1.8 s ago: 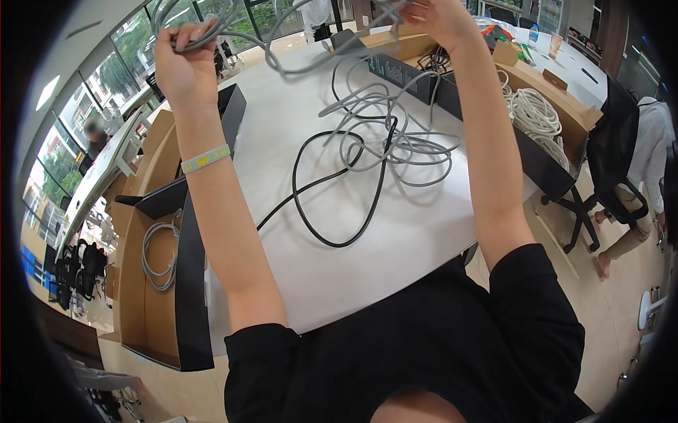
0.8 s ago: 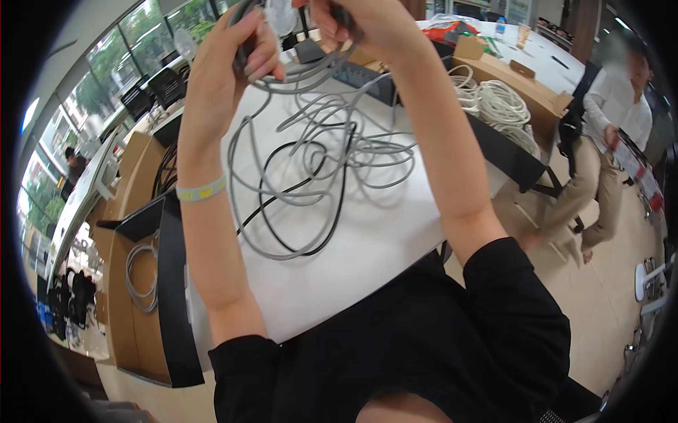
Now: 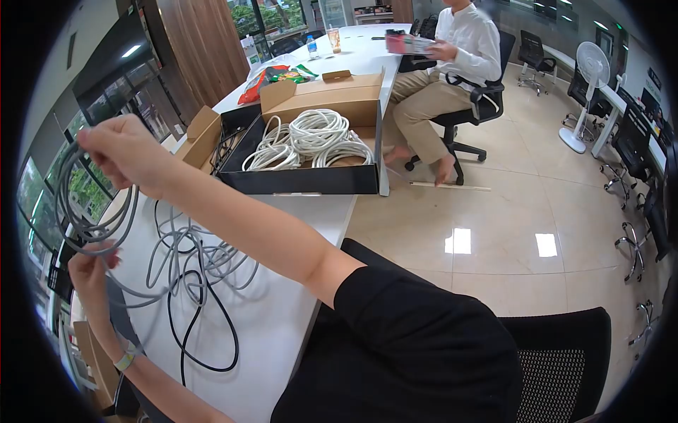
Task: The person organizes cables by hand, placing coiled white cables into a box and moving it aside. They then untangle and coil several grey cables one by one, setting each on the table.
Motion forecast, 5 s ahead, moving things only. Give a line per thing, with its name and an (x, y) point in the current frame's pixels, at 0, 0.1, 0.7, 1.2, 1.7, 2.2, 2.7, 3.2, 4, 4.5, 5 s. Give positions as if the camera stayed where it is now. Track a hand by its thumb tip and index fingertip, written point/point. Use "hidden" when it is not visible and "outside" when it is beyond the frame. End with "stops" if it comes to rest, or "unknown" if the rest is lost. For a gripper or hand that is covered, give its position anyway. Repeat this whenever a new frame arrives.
long grey cable: (97, 201) (99, 208) (113, 259) (128, 278) (74, 288) (129, 282) (108, 230) (100, 225) (65, 235) (84, 265) (63, 188)
left hand: (101, 251)/(106, 246) (82, 245)/(87, 234) (71, 255)/(69, 231) (84, 251)/(76, 238) (44, 286)/(52, 278) (94, 247)/(96, 236) (127, 249)/(124, 229) (91, 222)/(97, 219) (38, 263)/(56, 277) (45, 264)/(61, 275) (97, 235)/(92, 223)
right hand: (83, 135)/(102, 165) (84, 141)/(101, 171) (90, 241)/(102, 235) (90, 250)/(104, 243) (160, 213)/(171, 195) (89, 264)/(94, 261) (69, 201)/(69, 195) (72, 192)/(75, 190) (73, 181)/(72, 186) (58, 238)/(76, 248) (91, 104)/(118, 156)

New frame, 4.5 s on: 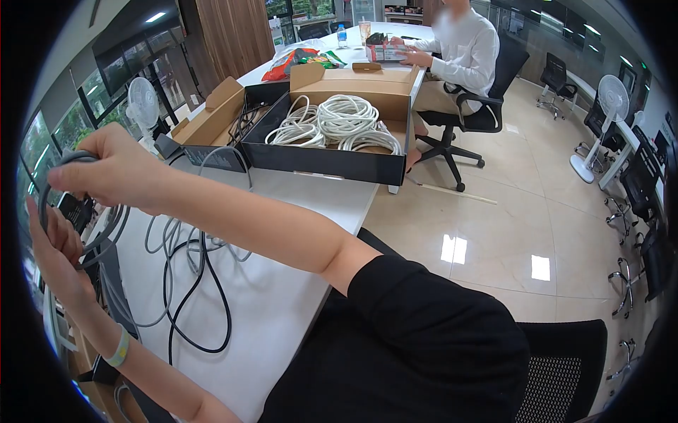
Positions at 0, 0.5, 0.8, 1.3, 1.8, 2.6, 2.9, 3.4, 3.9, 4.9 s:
long grey cable: (85, 217) (78, 123) (85, 120) (68, 155) (70, 185) (181, 269) (277, 261) (312, 222) (323, 226) (344, 257)
left hand: (39, 212)/(56, 226) (105, 185)/(100, 173) (110, 178)/(114, 160) (63, 198)/(79, 163) (47, 210)/(55, 227) (148, 231)/(154, 246) (254, 280)/(250, 233) (307, 235)/(307, 235) (318, 260)/(305, 253) (352, 290)/(318, 263)
right hand: (60, 179)/(80, 194) (145, 21)/(156, 92) (166, 37)/(155, 111) (94, 123)/(101, 170) (86, 216)/(102, 146) (152, 253)/(115, 197) (277, 234)/(246, 190) (322, 189)/(312, 166) (325, 198)/(314, 180) (367, 249)/(374, 240)

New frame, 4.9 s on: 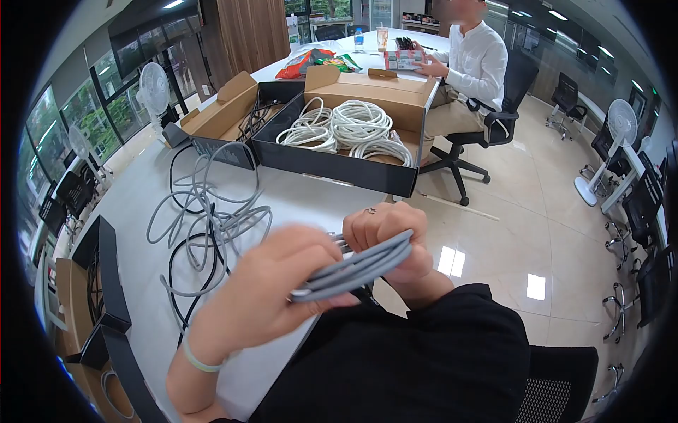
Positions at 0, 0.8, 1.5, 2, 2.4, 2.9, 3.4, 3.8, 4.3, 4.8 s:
long grey cable: (355, 270) (307, 248) (317, 217) (315, 293) (340, 267) (323, 236) (333, 265) (351, 243) (332, 259) (352, 253)
left hand: (363, 303)/(329, 274) (318, 285)/(275, 252) (330, 245)/(333, 242) (345, 311)/(306, 295) (351, 295)/(311, 276) (327, 262)/(289, 271) (335, 278)/(304, 267) (360, 294)/(342, 276) (361, 288)/(330, 280) (340, 277)/(328, 274)
right hand: (379, 263)/(385, 253) (325, 248)/(333, 252) (348, 200)/(358, 224) (307, 301)/(288, 260) (328, 236)/(332, 223) (321, 217)/(312, 202) (320, 266)/(332, 252) (357, 195)/(355, 217) (334, 241)/(345, 219) (370, 265)/(390, 255)

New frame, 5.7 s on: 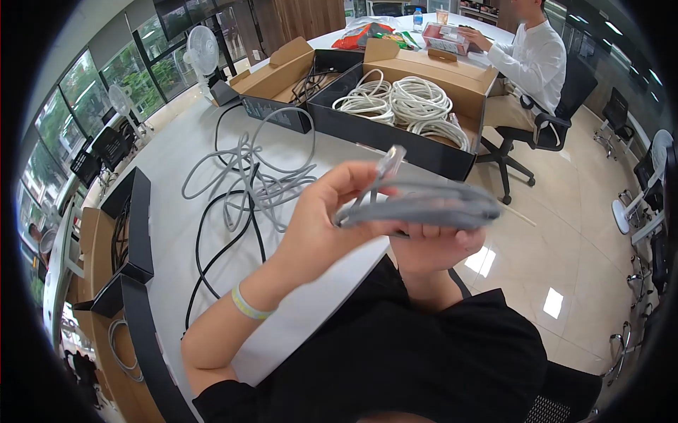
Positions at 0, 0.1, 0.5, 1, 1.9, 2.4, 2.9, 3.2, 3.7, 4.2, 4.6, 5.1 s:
long grey cable: (418, 206) (403, 211) (326, 173) (357, 207) (377, 212) (417, 254) (379, 259) (387, 252) (400, 243) (379, 203) (380, 203) (395, 191)
left hand: (392, 227)/(378, 153) (380, 216)/(384, 183) (292, 143)/(293, 163) (339, 212)/(345, 203) (399, 261)/(395, 244) (418, 319)/(378, 318) (373, 300)/(358, 288) (376, 259)/(363, 266) (381, 245)/(374, 212) (352, 218)/(344, 211) (376, 223)/(360, 185) (339, 258)/(333, 215)
right hand: (457, 236)/(445, 233) (451, 252)/(439, 238) (330, 208)/(369, 150) (358, 212)/(347, 164) (375, 177)/(362, 179) (394, 211)/(364, 212) (393, 283)/(420, 262) (389, 287)/(416, 265) (430, 272)/(445, 265) (400, 211)/(397, 227) (401, 202)/(381, 185) (442, 186)/(435, 174)

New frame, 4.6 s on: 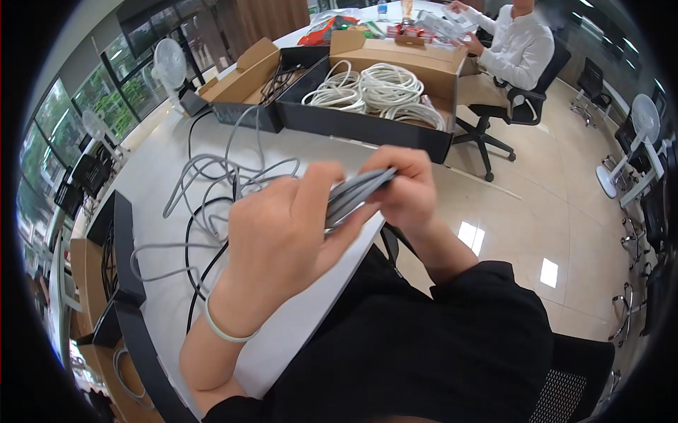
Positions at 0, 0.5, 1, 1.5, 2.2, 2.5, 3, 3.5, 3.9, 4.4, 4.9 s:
long grey cable: (358, 192) (372, 177) (393, 156) (393, 194) (342, 253) (339, 235) (389, 252) (388, 275) (417, 246) (373, 232) (382, 247)
left hand: (356, 213)/(334, 175) (323, 254)/(311, 210) (346, 175)/(346, 145) (393, 232)/(376, 210) (368, 258)/(337, 247) (343, 246)/(326, 226) (411, 288)/(384, 287) (389, 293)/(379, 268) (421, 291)/(393, 268) (381, 276)/(353, 261) (366, 272)/(362, 259)
right hand: (380, 188)/(357, 173) (421, 167)/(412, 155) (432, 152)/(422, 138) (432, 184)/(425, 163) (333, 240)/(313, 207) (326, 215)/(318, 181) (368, 190)/(361, 173) (374, 277)/(390, 257) (413, 209)/(421, 218) (376, 210)/(401, 169) (362, 254)/(383, 246)

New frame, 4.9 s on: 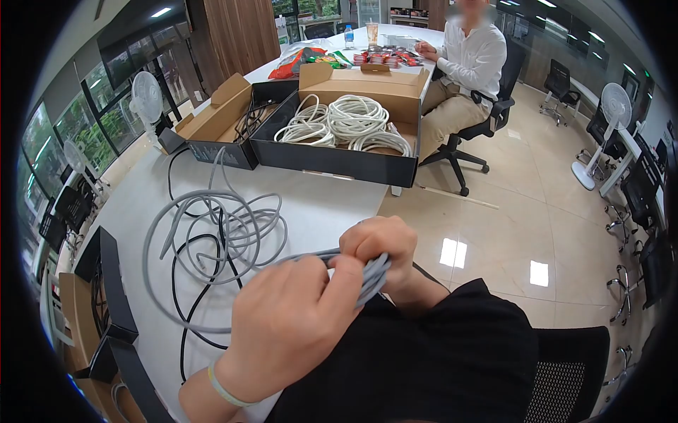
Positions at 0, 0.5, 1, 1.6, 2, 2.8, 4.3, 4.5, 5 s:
long grey cable: (355, 273) (334, 232) (302, 219) (343, 204) (311, 208) (320, 241) (339, 196) (336, 187) (285, 233)
left hand: (343, 297)/(337, 286) (352, 283)/(310, 192) (302, 258)/(279, 238) (321, 237)/(323, 204) (267, 223)/(265, 210) (307, 261)/(292, 250) (308, 212)/(283, 178) (307, 206)/(315, 203) (260, 196)/(225, 160)
right hand: (338, 281)/(357, 271) (369, 210)/(376, 220) (320, 209)/(364, 167) (367, 197)/(368, 180) (329, 219)/(375, 156) (325, 251)/(319, 233) (391, 226)/(381, 234) (394, 215)/(379, 239) (314, 305)/(282, 253)

